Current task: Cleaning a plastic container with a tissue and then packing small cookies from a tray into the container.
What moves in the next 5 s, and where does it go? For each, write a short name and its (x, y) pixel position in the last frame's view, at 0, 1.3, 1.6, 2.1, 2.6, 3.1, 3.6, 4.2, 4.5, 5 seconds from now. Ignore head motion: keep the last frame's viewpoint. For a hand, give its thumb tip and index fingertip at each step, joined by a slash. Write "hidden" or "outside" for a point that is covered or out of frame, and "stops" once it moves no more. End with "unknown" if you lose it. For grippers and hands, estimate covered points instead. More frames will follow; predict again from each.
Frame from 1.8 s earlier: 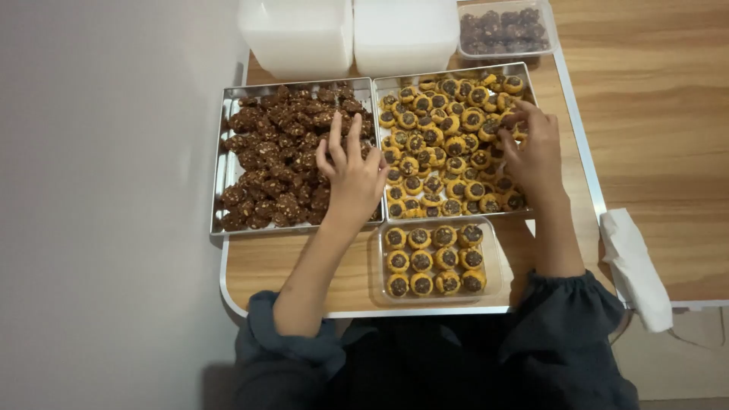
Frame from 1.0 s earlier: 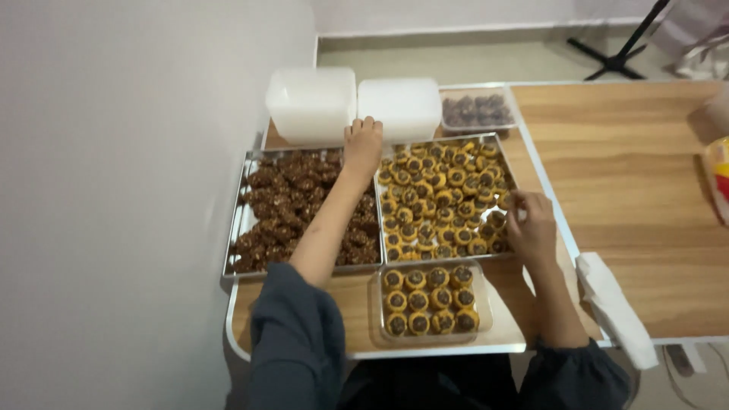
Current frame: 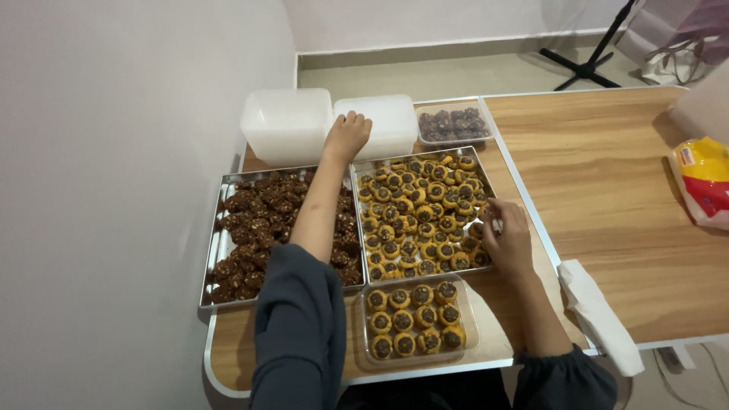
clear plastic lid: (375, 116) (386, 171) (377, 211) (377, 230) (395, 248) (410, 273) (407, 258) (391, 250) (378, 235) (361, 224)
white tissue: (598, 315) (598, 315) (579, 301) (575, 289) (537, 247) (443, 237) (407, 253) (400, 253) (405, 267) (394, 275)
left hand: (353, 133)/(362, 130) (363, 200)/(361, 197) (376, 239)/(367, 237) (388, 262)/(373, 260) (403, 285)/(399, 271) (407, 314)/(406, 238) (394, 307)/(389, 242) (389, 294)/(398, 271) (376, 279)/(359, 220) (361, 247)/(344, 204)
right hand: (488, 216)/(488, 201) (536, 282)/(575, 279) (572, 284)/(602, 315) (576, 275)/(588, 280) (521, 235)/(539, 233) (450, 254)/(445, 231) (400, 298)/(376, 269) (386, 302)/(362, 273) (399, 312)/(371, 286) (383, 328)/(363, 300)

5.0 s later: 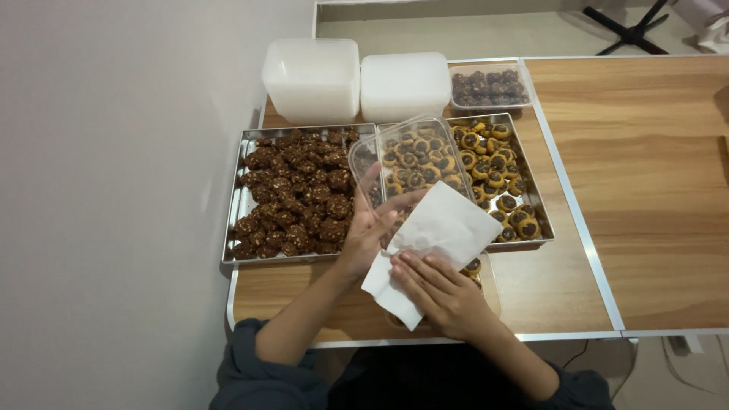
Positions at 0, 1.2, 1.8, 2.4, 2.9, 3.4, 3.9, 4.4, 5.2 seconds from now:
clear plastic lid: (415, 188) (410, 199) (406, 193) (438, 232) (418, 196) (441, 214) (418, 204) (405, 183) (405, 186)
white tissue: (432, 245) (510, 246) (505, 236) (520, 192) (431, 218) (430, 210) (452, 210) (447, 239) (454, 236)
left hand: (396, 214)/(378, 166) (403, 234)/(361, 167) (401, 233)/(360, 169) (416, 262)/(410, 198) (398, 228)/(377, 169) (411, 252)/(399, 198) (409, 239)/(378, 171) (395, 218)/(354, 158) (399, 219)/(362, 158)
right hand: (413, 298)/(395, 268) (479, 281)/(474, 260) (478, 265)/(471, 234) (475, 233)/(468, 183) (409, 245)/(378, 217) (423, 214)/(405, 179) (437, 217)/(419, 181) (439, 247)/(419, 211) (435, 268)/(418, 224)

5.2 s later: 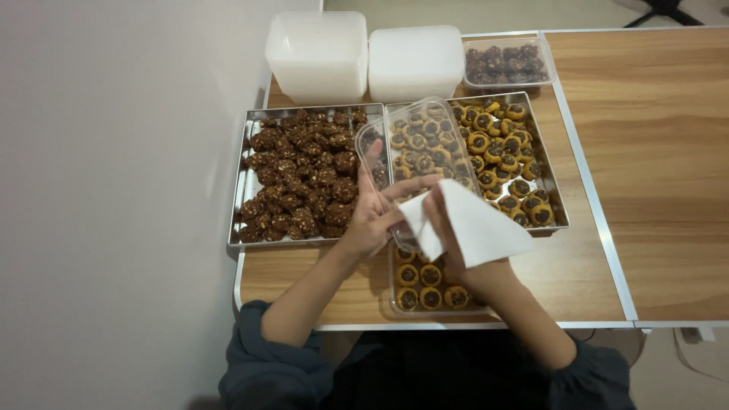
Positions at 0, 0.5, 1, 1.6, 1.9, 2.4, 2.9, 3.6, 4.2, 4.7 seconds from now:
clear plastic lid: (416, 171) (416, 174) (437, 195) (435, 193) (436, 192) (428, 183) (421, 179) (447, 207) (448, 207) (418, 175)
white tissue: (466, 223) (471, 212) (478, 200) (463, 205) (445, 232) (450, 236) (471, 224) (473, 194) (479, 181) (462, 212)
left hand: (409, 206)/(370, 141) (408, 213)/(370, 146) (424, 236)/(404, 155) (419, 232)/(398, 155) (409, 220)/(404, 160) (414, 220)/(390, 148) (407, 215)/(382, 146) (417, 245)/(413, 171) (412, 234)/(411, 168) (401, 216)/(376, 150)
right hand: (445, 255)/(428, 211) (459, 225)/(438, 193) (433, 221)/(445, 174) (421, 252)/(434, 182) (436, 234)/(433, 187) (439, 250)/(423, 210) (462, 241)/(445, 202) (464, 205)/(441, 164) (444, 199)/(439, 168) (451, 236)/(419, 209)

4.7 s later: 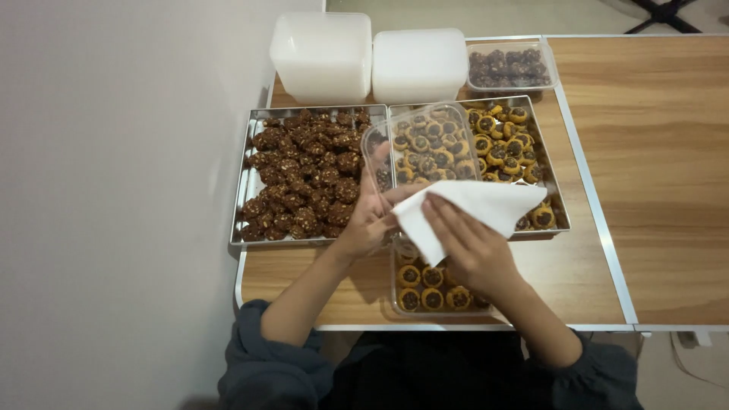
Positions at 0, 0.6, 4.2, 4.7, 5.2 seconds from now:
clear plastic lid: (421, 177) (414, 192) hidden (266, 385) (345, 269)
white tissue: (465, 213) (474, 216) (615, 284) stops
left hand: (404, 217)/(379, 151) (392, 199)/(363, 143) (24, 298)/(33, 303) (69, 213)/(91, 231) (242, 239)/(248, 229)
right hand: (454, 237)/(422, 210) (470, 245)/(470, 239) (717, 309)/(709, 293) unknown

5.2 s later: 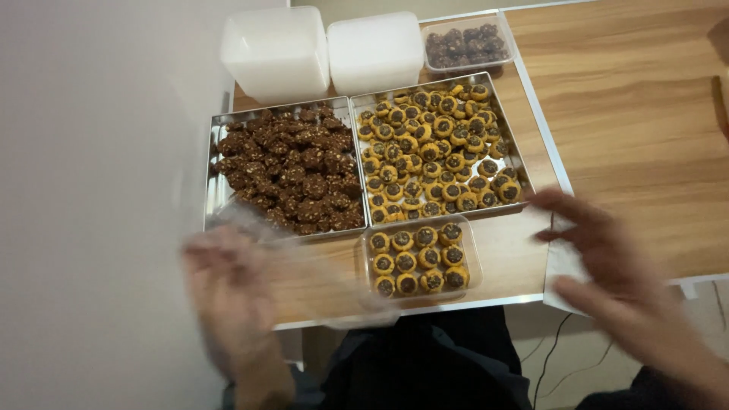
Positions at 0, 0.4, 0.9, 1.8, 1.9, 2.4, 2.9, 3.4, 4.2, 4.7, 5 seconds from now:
clear plastic lid: (305, 268) (398, 242) (417, 260) (418, 261) (418, 260) (418, 271) stops
clear plastic container of yellow cookies: (420, 261) (420, 261) (420, 261) (417, 263) (417, 263) (417, 272) stops
left hand: (197, 250)/(199, 240) (359, 266)/(341, 263) (360, 275)/(353, 246) (387, 313)/(373, 230) (385, 320)/(373, 235) (385, 331)/(380, 239) (388, 332)/(384, 241) (420, 325)/(416, 238) (423, 322)/(420, 237) (422, 316)/(415, 235) (408, 306)/(396, 237)
right hand: (558, 287)/(554, 202) (462, 265)/(450, 257) (474, 262)/(470, 223) (460, 312)/(446, 221) (459, 309)/(444, 222) (462, 327)/(446, 232) (460, 332)/(442, 233) (441, 332)/(426, 233) (432, 324)/(426, 234) (431, 324)/(430, 232) (443, 323)/(441, 230)

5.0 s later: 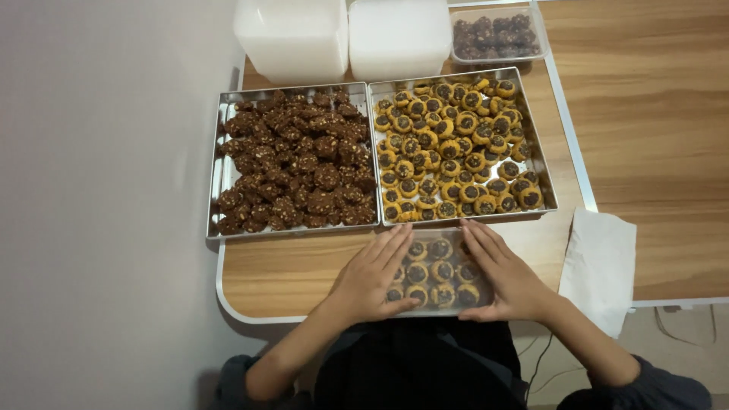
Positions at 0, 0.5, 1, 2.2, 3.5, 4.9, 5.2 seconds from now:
clear plastic lid: (435, 272) (434, 271) (429, 275) (429, 278) (427, 270) (446, 267) (476, 280)
white tissue: (598, 269) (598, 269) (598, 269) (590, 275) (559, 287) (362, 301) (362, 301)
clear plastic container of yellow cookies: (435, 274) (434, 274) (429, 278) (429, 281) (427, 273) (446, 269) (473, 282)
left hand: (424, 308)/(415, 235) (408, 285)/(400, 231) (379, 277)/(369, 281) (378, 279)/(368, 292) (368, 279)/(366, 241) (379, 274)/(379, 232) (416, 271)/(420, 237)
right hand: (455, 325)/(461, 231) (459, 313)/(465, 228) (612, 257)/(649, 260) (613, 263)/(649, 272) (578, 276)/(588, 259) (522, 269)/(490, 250) (538, 295)/(515, 281)

